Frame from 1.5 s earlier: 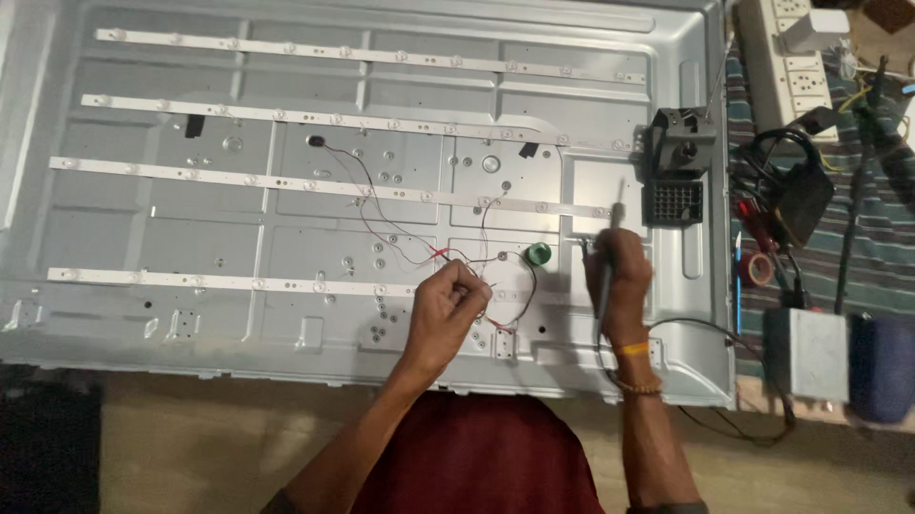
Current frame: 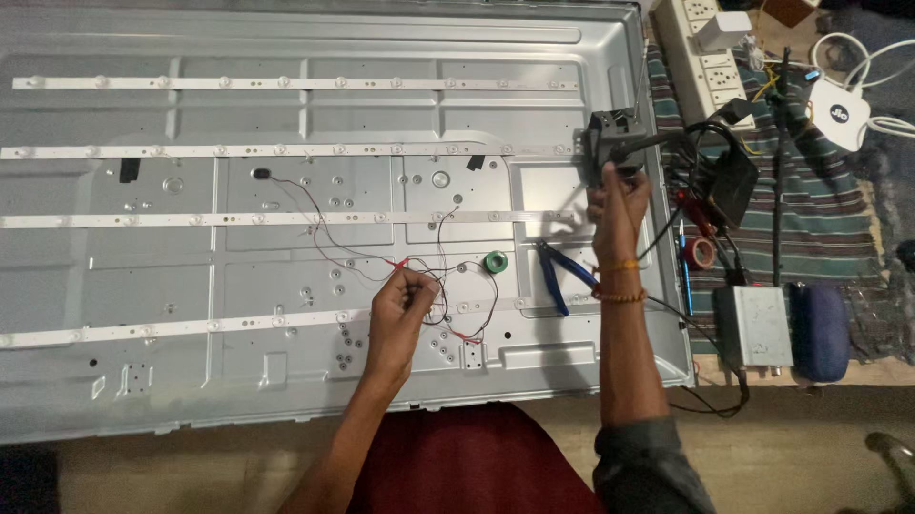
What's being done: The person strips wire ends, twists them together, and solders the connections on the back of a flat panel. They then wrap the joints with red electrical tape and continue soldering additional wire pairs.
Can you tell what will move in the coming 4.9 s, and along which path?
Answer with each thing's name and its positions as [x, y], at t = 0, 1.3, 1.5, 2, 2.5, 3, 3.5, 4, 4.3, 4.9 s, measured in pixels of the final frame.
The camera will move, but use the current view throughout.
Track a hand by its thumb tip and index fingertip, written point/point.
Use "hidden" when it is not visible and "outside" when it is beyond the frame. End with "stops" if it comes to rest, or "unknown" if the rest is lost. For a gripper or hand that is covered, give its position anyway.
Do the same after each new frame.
thin loose wire length: hidden hidden hidden [724, 261] [519, 285] [520, 292] [525, 294] [524, 293] [518, 303] [536, 322]
left hand: [437, 288]/[436, 291] [449, 300]/[447, 302] [447, 299]/[446, 303] [445, 288]/[442, 291] [489, 284]/[495, 284] [502, 288]/[503, 292] [499, 275]/[500, 289] [482, 251]/[485, 259] [480, 242]/[484, 250] [523, 296]/[520, 298]
right hand: [602, 159]/[622, 156] [658, 201]/[655, 193] [659, 206]/[665, 192] [737, 257]/[734, 248] [534, 293]/[528, 290] [537, 297]/[530, 299] [577, 290]/[540, 289] [544, 318]/[526, 308] [537, 322]/[520, 309] [551, 293]/[546, 291]

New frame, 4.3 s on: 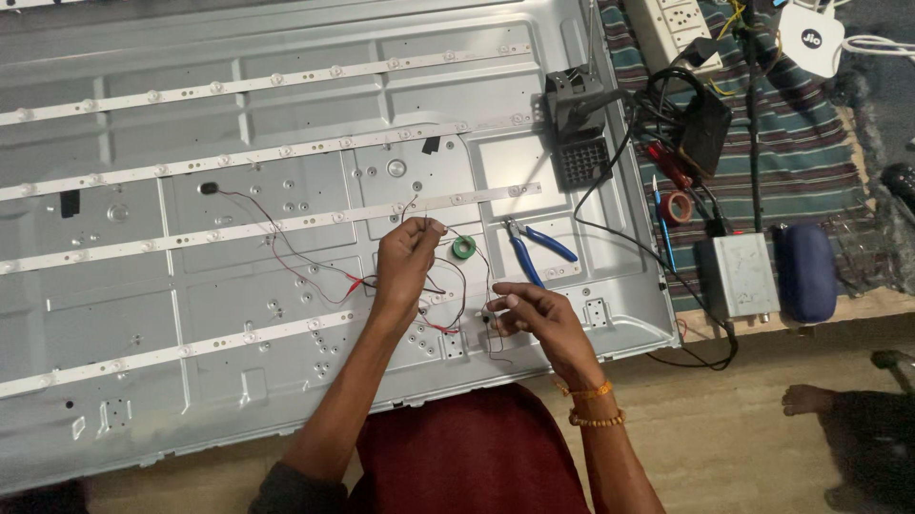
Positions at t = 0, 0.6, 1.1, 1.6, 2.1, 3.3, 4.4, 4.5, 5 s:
thin loose wire length: [489, 283] [509, 300] [511, 299] [497, 263] [500, 262] [527, 293] [540, 282] stops
left hand: [439, 227]/[446, 234] [491, 276]/[490, 278] [503, 286]/[498, 288] [477, 242]/[476, 249] [481, 241]/[479, 248] [495, 291]/[496, 296] [469, 301]/[476, 310] stops
right hand: [510, 299]/[494, 288] [521, 268]/[517, 266] [516, 267]/[513, 269] [539, 293]/[525, 292] [538, 296]/[525, 290] [531, 228]/[530, 224] [561, 193]/[562, 193] stops

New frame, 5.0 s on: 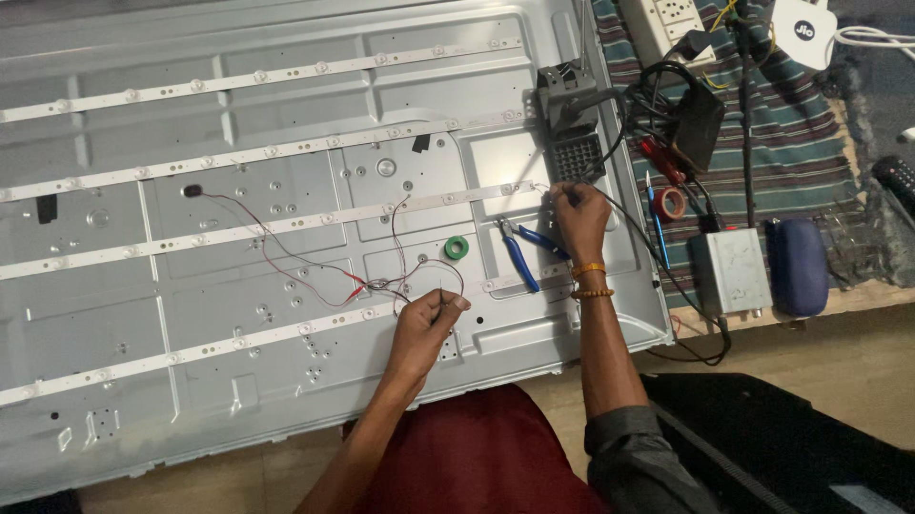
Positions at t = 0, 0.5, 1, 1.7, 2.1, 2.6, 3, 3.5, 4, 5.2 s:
red and black wire harness: [376, 284] [376, 284] [376, 284] [376, 284] [376, 284] [376, 284] [376, 284] [355, 289] [354, 291] [345, 290]
thin loose wire length: [535, 280] [534, 283] [537, 281] [535, 281] [533, 290] [499, 297] [493, 285] [479, 278] [441, 258] [468, 258]
left hand: [462, 301]/[469, 310] [460, 302]/[468, 310] [459, 302]/[467, 310] [464, 305]/[470, 311] [471, 299]/[476, 309] [481, 284]/[481, 284] [478, 279]/[479, 284] [426, 265]/[424, 268] [456, 296]/[455, 296] [413, 273]/[418, 274]
right hand: [556, 188]/[557, 187] [555, 190]/[558, 187] [557, 188]/[557, 188] [556, 187]/[554, 186] [545, 191]/[541, 191] [522, 216]/[514, 206] [515, 223]/[491, 223] [515, 265]/[502, 255] [485, 246]/[477, 236] [440, 275]/[439, 261]

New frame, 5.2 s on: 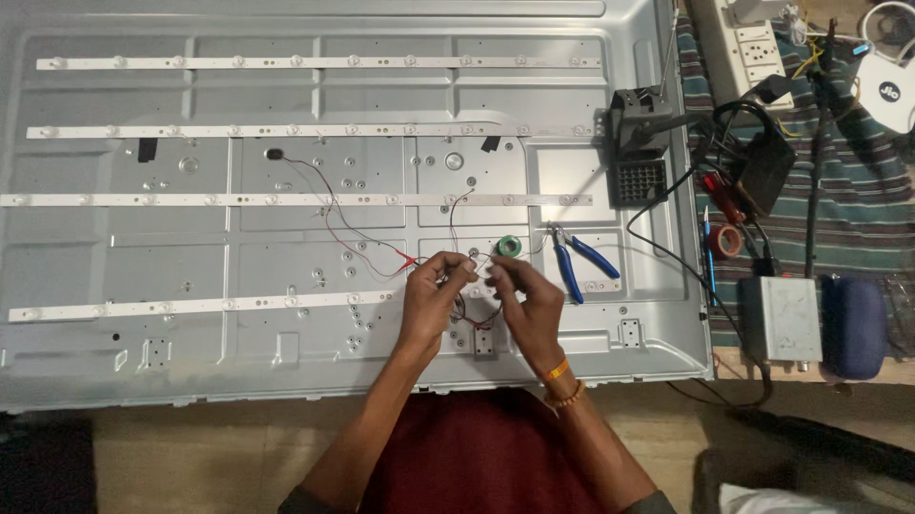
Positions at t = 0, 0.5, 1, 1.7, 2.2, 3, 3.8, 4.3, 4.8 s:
soldering iron: [662, 124] [665, 109] [681, 197] [521, 313] [520, 313] [521, 281] [653, 241] [718, 170] [671, 123]
left hand: [468, 265]/[471, 267] [469, 264]/[472, 267] [478, 259]/[481, 261] [475, 255]/[476, 261] [475, 255]/[476, 260] [490, 267]/[490, 266] [455, 256]/[455, 262] [470, 264]/[473, 269] [466, 264]/[467, 271]
right hand: [494, 270]/[494, 257] [636, 124]/[675, 102] [674, 191]/[675, 167] [513, 316]/[519, 298] [512, 316]/[518, 298] [508, 272]/[512, 260] [639, 230]/[643, 223] [699, 155]/[705, 149] [645, 121]/[663, 124]

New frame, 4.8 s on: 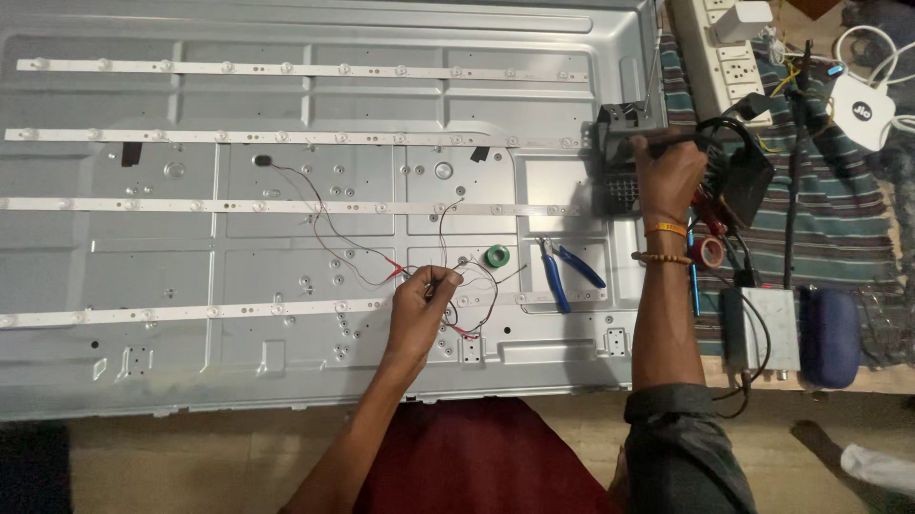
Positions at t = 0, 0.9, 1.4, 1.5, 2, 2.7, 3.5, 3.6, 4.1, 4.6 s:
thin loose wire length: [505, 277] [516, 281] [530, 317] [528, 313] [521, 313] [489, 283] [543, 298] [543, 302] [539, 299] [535, 301]
left hand: [457, 277]/[458, 283] [473, 292]/[477, 295] [432, 275]/[448, 279] [435, 276]/[450, 275] [439, 276]/[451, 270] [458, 285]/[458, 279] [432, 281]/[432, 277] [433, 283]/[432, 278] [441, 289]/[439, 284] [445, 298]/[445, 293]
right hand: [635, 138]/[652, 142] [481, 293]/[476, 288] [625, 264]/[618, 264] [631, 261]/[626, 261] [560, 261]/[552, 258] [503, 298]/[504, 288] [648, 288]/[649, 273] [652, 288]/[655, 275] [627, 289]/[622, 278] [567, 283]/[574, 278]

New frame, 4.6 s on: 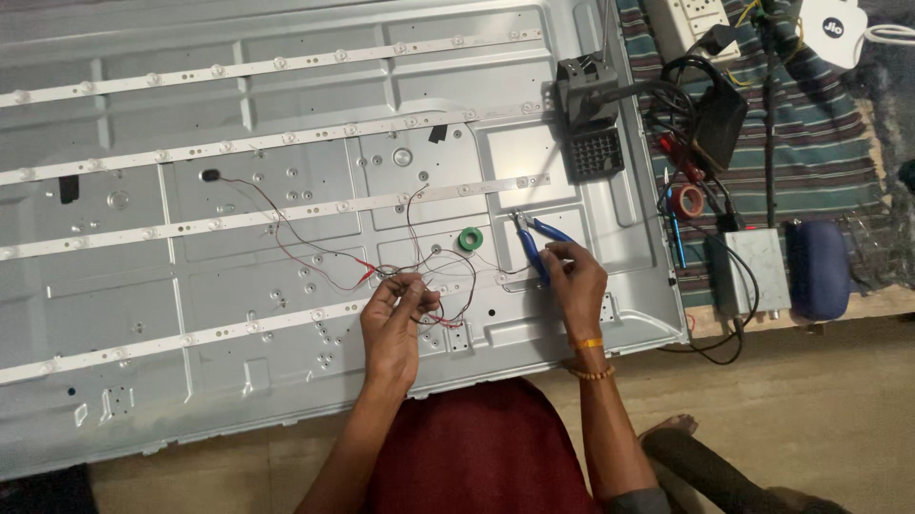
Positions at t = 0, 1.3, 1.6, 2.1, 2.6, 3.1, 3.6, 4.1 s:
thin loose wire length: [510, 273] [554, 281] [554, 280] [555, 282] [530, 299] [508, 294] [503, 291] [498, 293]
left hand: [416, 284]/[416, 279] [396, 292]/[394, 285] [393, 296]/[391, 289] [408, 294]/[405, 288] [473, 268]/[474, 255] [468, 256]/[469, 255] [463, 251]/[464, 253] [458, 249]/[460, 251]
right hand: [543, 249]/[550, 242] [572, 197]/[572, 188] [574, 191]/[573, 183] [564, 193]/[560, 185] [507, 245]/[502, 230] [506, 251]/[497, 245] [511, 263]/[506, 257] [505, 317]/[508, 313]

